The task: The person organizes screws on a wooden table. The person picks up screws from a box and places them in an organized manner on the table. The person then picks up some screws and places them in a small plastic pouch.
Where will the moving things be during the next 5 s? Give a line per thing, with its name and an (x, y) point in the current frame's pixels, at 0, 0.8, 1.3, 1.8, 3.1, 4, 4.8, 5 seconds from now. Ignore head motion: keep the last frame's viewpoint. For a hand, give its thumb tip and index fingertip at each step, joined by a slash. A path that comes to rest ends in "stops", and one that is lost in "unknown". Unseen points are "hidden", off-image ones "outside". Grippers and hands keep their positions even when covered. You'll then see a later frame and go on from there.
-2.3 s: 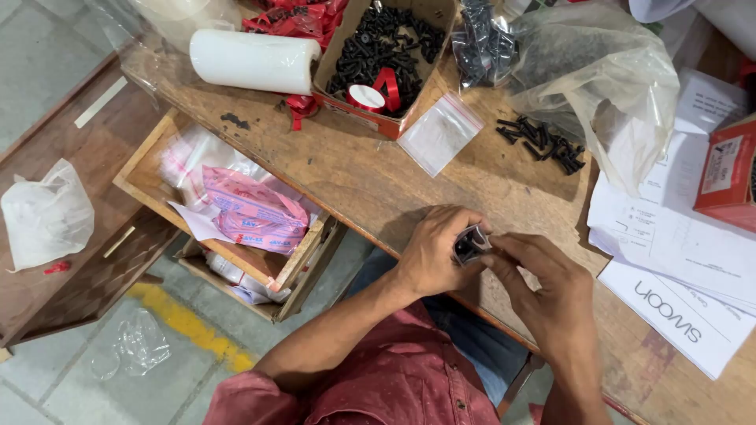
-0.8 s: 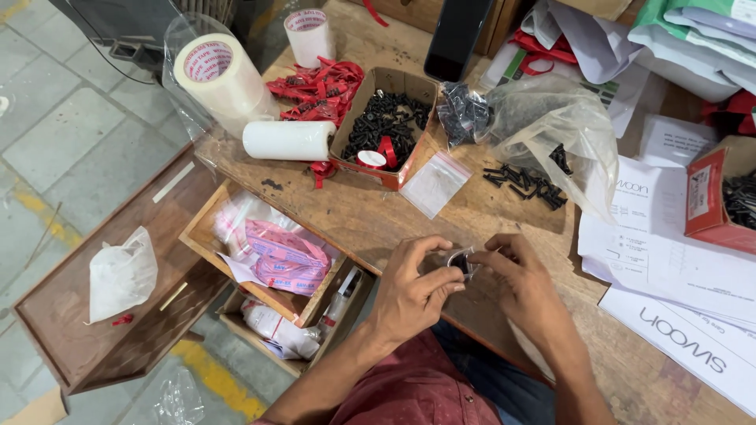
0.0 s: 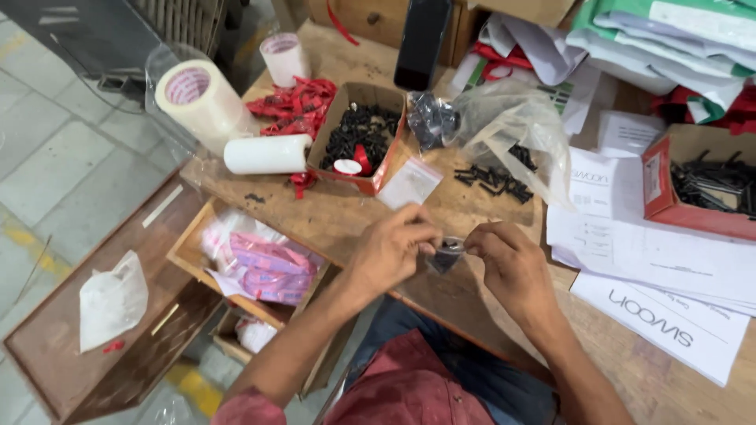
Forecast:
left hand: (416, 241)/(437, 243) (446, 244)/(432, 208) (447, 238)/(434, 206) (445, 237)/(432, 206) (444, 236)/(429, 208) (454, 249)/(438, 217) (445, 252)/(431, 225) (448, 250)/(436, 225)
right hand: (483, 249)/(470, 242) (467, 248)/(471, 230) (470, 245)/(471, 238) (466, 247)/(465, 242) (469, 248)/(471, 245) (472, 255)/(474, 248) unknown

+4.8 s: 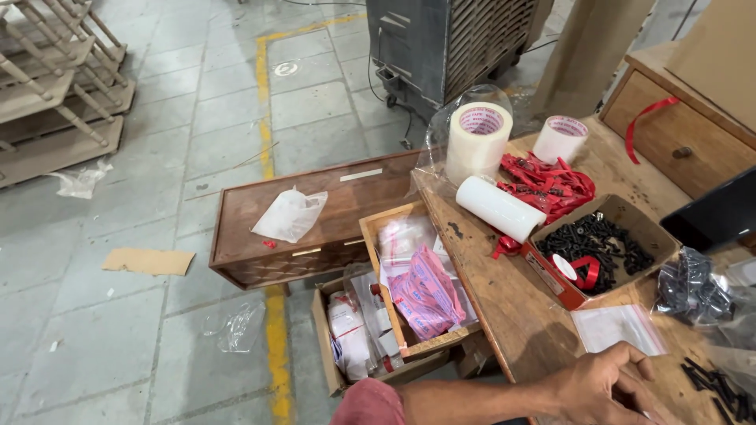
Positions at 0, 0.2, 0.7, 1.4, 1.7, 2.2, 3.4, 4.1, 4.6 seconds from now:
small plastic pouch of black screws: outside (637, 424) (632, 417) (639, 415) (637, 419) (635, 378) (705, 286) (704, 279) (704, 279)
empty clear zip pouch: (617, 329) (617, 329) (617, 329) (617, 329) (617, 329) (617, 329) (617, 329) (607, 332) (600, 334)
left hand: outside/(629, 381) outside/(638, 387) (637, 388)/(648, 371) (651, 412)/(642, 403) outside/(675, 421) (646, 361)/(662, 364) (714, 307)/(719, 279) (658, 362)/(676, 322) (597, 359)/(613, 348)

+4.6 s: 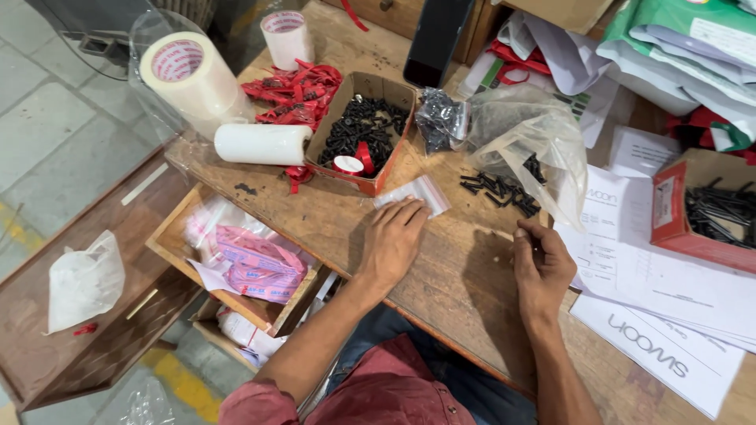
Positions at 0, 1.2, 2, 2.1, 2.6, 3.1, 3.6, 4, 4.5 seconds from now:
black screw: hidden (521, 226) (530, 252) (531, 255) (537, 272) (553, 279) (550, 285) stops
black screw: hidden hidden (502, 254) (503, 258) (492, 257) (516, 274) (533, 273) stops
black screw: hidden hidden (516, 229) (516, 229) (516, 229) (516, 229) (516, 229) (516, 229) (518, 255)
left hand: (420, 222)/(426, 206) (486, 205)/(505, 195) (496, 256)/(500, 248) (500, 261)/(505, 253) (501, 264)/(509, 251) (513, 286)/(519, 274) (526, 280)/(537, 265) (510, 268)/(520, 249) (498, 261)/(512, 254)
right hand: (520, 237)/(520, 226) (530, 235)/(532, 224) (541, 279)/(535, 258) (535, 276)/(535, 252) (534, 286)/(555, 247) (544, 288)/(566, 252) (552, 305)/(584, 261) (553, 303)/(579, 264) (554, 305)/(571, 268)

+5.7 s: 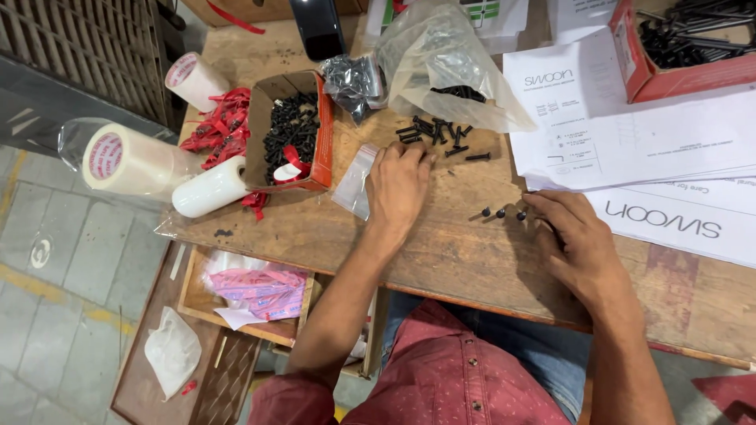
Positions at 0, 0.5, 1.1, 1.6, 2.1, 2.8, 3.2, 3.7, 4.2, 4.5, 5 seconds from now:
black screw: hidden (422, 172) (472, 208) stops
black screw: (477, 157) (477, 157) (477, 157) (477, 157) (450, 203) (460, 209) stops
black screw: (456, 151) (456, 151) (456, 151) (456, 151) (456, 151) (456, 151) (452, 155) (419, 212) (456, 220) stops
left hand: (431, 155)/(423, 149) (420, 184)/(421, 164) (468, 212)/(472, 197) (462, 168)/(472, 150) (452, 211)/(463, 184) (446, 160)/(448, 144) (445, 158)/(444, 142) (414, 218)/(422, 207) (459, 226)/(453, 215) (457, 231)/(448, 214) (404, 152)/(403, 139)

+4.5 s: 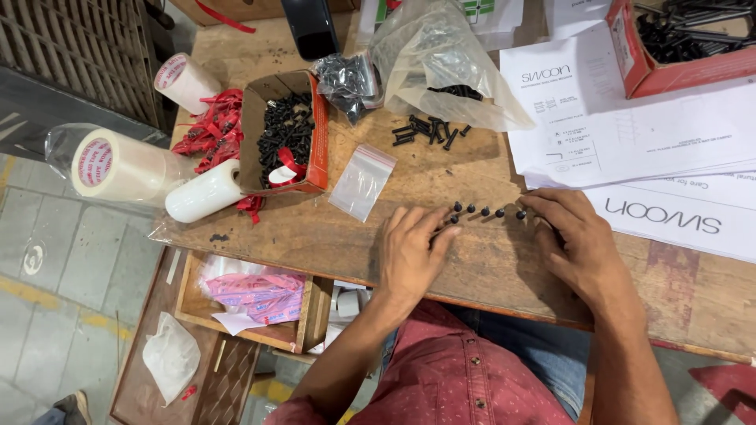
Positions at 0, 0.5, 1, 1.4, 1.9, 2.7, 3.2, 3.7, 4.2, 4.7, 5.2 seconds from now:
black screw: (404, 141) (400, 139) (399, 156) (442, 238) (474, 232) (471, 218) stops
left hand: (455, 227)/(445, 210) (400, 147)/(398, 133) (399, 169)/(397, 156) (442, 244)/(443, 216) (471, 234)/(474, 202) (468, 224)/(450, 179) (430, 223)/(442, 196) (444, 222)/(444, 201) (442, 220)/(440, 185) (449, 136)/(454, 112) (483, 141)/(489, 128)

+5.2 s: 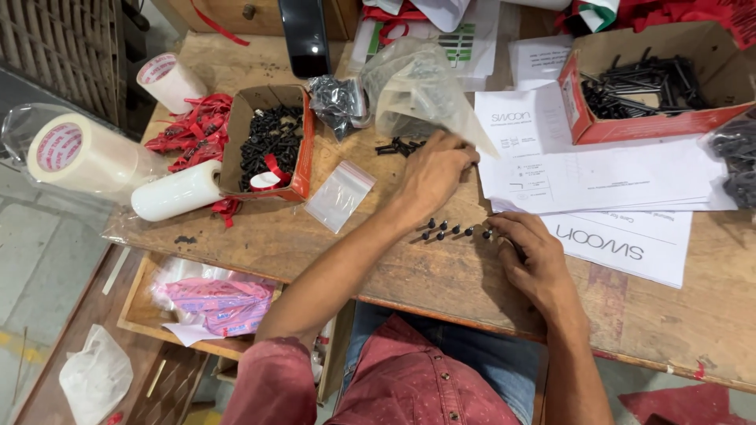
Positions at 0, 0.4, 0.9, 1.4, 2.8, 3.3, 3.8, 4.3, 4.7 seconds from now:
black screw: hidden (462, 163) (453, 283) (436, 266) (450, 246) stops
black screw: hidden hidden (467, 293) (487, 261) (459, 261) (459, 248) stops
left hand: (458, 170)/(464, 159) (456, 169)/(464, 154) (459, 291)/(464, 285) (439, 274)/(439, 259) (435, 284)/(421, 252) (433, 283)/(416, 252) (426, 178)/(426, 164) (413, 160)/(417, 151) (407, 163)/(414, 154)
right hand: (503, 245)/(492, 219) (504, 242)/(493, 218) (462, 306)/(471, 281) (485, 269)/(486, 256) (456, 271)/(459, 250) (454, 253)/(463, 213) (485, 256)/(491, 245) (503, 273)/(506, 263) (511, 280)/(514, 269)

